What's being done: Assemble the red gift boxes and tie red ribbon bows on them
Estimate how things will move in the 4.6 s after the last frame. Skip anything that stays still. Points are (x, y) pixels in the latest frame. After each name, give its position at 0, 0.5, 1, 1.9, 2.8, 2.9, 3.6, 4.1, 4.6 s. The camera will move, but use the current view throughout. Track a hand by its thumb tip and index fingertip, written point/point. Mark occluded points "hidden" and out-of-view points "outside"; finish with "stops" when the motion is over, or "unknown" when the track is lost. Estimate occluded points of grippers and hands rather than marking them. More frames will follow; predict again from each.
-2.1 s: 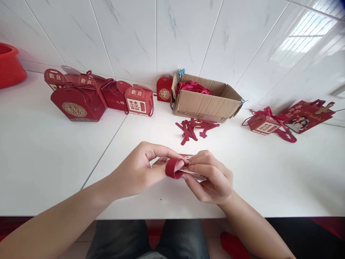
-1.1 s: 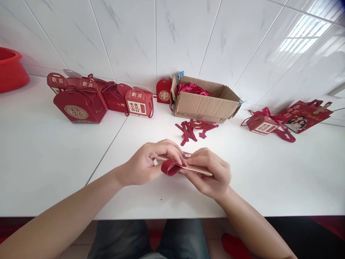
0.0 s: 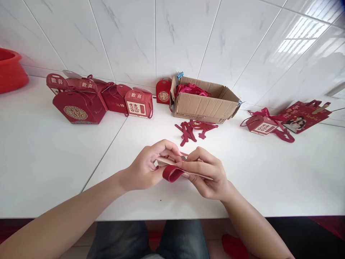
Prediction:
red gift box with cartoon couple print and strap handle: (181, 167) (180, 167) (178, 165) (180, 161) (183, 159) (183, 161) (217, 141) (242, 137) (242, 137)
flat red handle strip: hidden hidden hidden hidden (160, 168) (160, 168) (160, 168) (160, 168) (178, 159)
left hand: (178, 172)/(179, 159) (177, 163)/(183, 159) (176, 161)/(185, 156) (181, 156)/(183, 156) (164, 140)/(163, 130) (164, 146)/(166, 135) (165, 153)/(167, 134) (162, 147)/(165, 143) (131, 121)/(122, 109)
right hand: (187, 172)/(176, 170) (188, 164)/(179, 162) (187, 162)/(180, 160) (185, 156)/(187, 157) (193, 150)/(193, 151) (193, 152)/(194, 154) (232, 129)/(234, 130) (207, 136)/(207, 130) (179, 162)/(175, 161)

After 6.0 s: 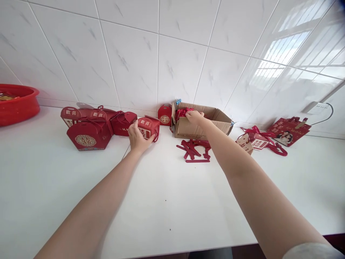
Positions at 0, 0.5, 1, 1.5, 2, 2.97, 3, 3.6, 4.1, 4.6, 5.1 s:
red gift box with double happiness label and cord handle: (148, 129) (148, 129) (158, 155) (169, 179) (173, 184) (177, 191) (177, 191) (179, 193) (176, 194) (176, 195) (179, 196)
red satin ribbon: hidden hidden (265, 199) (217, 206) (213, 205) (216, 207) (216, 207) (208, 208) (205, 201) (202, 203) (199, 199)
left hand: (153, 135)/(137, 120) (152, 136)/(136, 121) (146, 160)/(154, 137) (151, 183)/(170, 154) (159, 190)/(175, 158) (164, 197)/(181, 163) (164, 197)/(182, 163) (174, 190)/(176, 168) (168, 168)/(159, 179) (170, 172)/(161, 180) (171, 154)/(168, 160)

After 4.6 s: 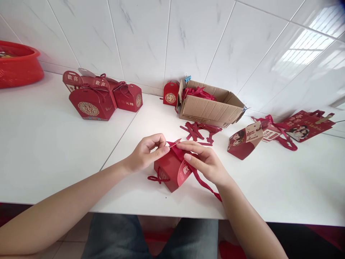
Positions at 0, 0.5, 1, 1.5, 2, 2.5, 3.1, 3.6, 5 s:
red satin ribbon: (198, 178) (195, 175) (178, 146) (164, 156) (154, 159) (158, 148) (173, 130) (179, 124) (199, 108)
left hand: (169, 145)/(159, 153) (172, 128)/(168, 134) (187, 52)/(178, 66) (164, 125)/(156, 129) (134, 191)/(128, 192) (77, 149)/(86, 137) (190, 43)/(181, 53) (214, 26)/(202, 38) (219, 50)/(211, 32)
right hand: (184, 157)/(176, 146) (194, 154)/(186, 131) (180, 161)/(182, 150) (201, 139)/(195, 156) (188, 144)/(188, 144) (217, 127)/(221, 122) (237, 90)/(239, 74) (225, 44)/(218, 57) (209, 11)/(205, 62)

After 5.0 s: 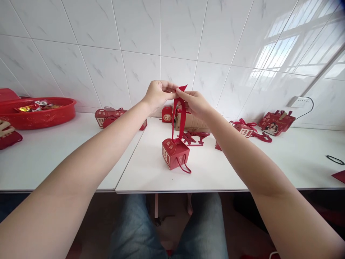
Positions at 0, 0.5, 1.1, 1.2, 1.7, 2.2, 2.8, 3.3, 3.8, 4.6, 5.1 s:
red satin ribbon: (180, 115) (180, 118) (176, 122) (176, 122) (176, 123) (175, 141) (176, 142) (176, 143) (177, 143) (178, 143) (183, 144)
left hand: (182, 94)/(178, 89) (177, 104)/(177, 103) (177, 100)/(176, 109) (178, 101)/(178, 108) (176, 103)/(178, 105) (149, 131)/(144, 135) (177, 148)/(173, 139) (175, 149)/(175, 140) (176, 146)/(173, 145) (172, 143)/(170, 145) (172, 144)/(169, 146)
right hand: (174, 88)/(177, 99) (177, 93)/(176, 98) (175, 108)/(178, 115) (176, 109)/(177, 116) (180, 111)/(179, 119) (205, 142)/(207, 148) (180, 149)/(174, 134) (181, 146)/(175, 141) (181, 146)/(179, 146) (183, 143)/(185, 145) (184, 144)/(191, 149)

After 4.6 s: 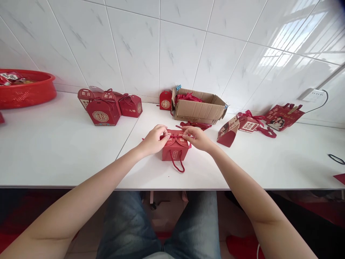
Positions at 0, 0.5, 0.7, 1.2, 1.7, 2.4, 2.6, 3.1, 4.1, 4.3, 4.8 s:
red satin ribbon: (176, 136) (182, 138) (184, 136) (180, 133) (180, 134) (177, 136) (174, 133) (174, 132) (175, 137) (176, 137) (178, 137)
left hand: (169, 136)/(166, 138) (169, 137)/(165, 139) (169, 138)/(165, 139) (178, 126)/(175, 125) (174, 128)/(168, 127) (187, 121)/(182, 125) (176, 114)/(173, 117) (176, 132)/(169, 134) (177, 135)/(171, 134) (176, 136)/(172, 132) (179, 134)/(178, 127)
right hand: (182, 136)/(184, 138) (184, 138)/(190, 144) (192, 134)/(192, 140) (181, 129)/(178, 129) (179, 131)/(180, 135) (172, 136)/(177, 142) (172, 133)/(175, 141) (173, 133)/(182, 128) (172, 139)/(175, 140) (173, 137)/(175, 140) (177, 133)/(177, 140)

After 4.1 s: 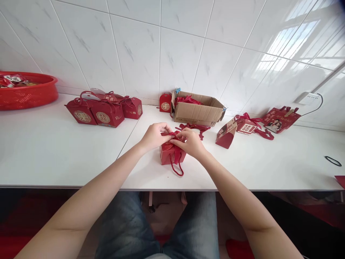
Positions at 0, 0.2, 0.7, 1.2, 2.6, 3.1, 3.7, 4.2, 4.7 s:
red gift box with double happiness label and cord handle: (172, 150) (172, 151) (173, 151) (170, 150) (174, 151) (175, 147) (170, 143) stops
left hand: (176, 136)/(171, 135) (176, 137)/(172, 133) (178, 135)/(178, 129) (174, 139)/(175, 139) (172, 138)/(175, 141) (170, 137)/(170, 140) (169, 139)/(171, 136) (168, 136)/(175, 137) (171, 139)/(169, 141)
right hand: (172, 140)/(174, 141) (173, 138)/(174, 141) (176, 134)/(176, 140) (178, 137)/(174, 140) (178, 132)/(177, 132) (186, 139)/(174, 139) (181, 141)/(174, 137) stops

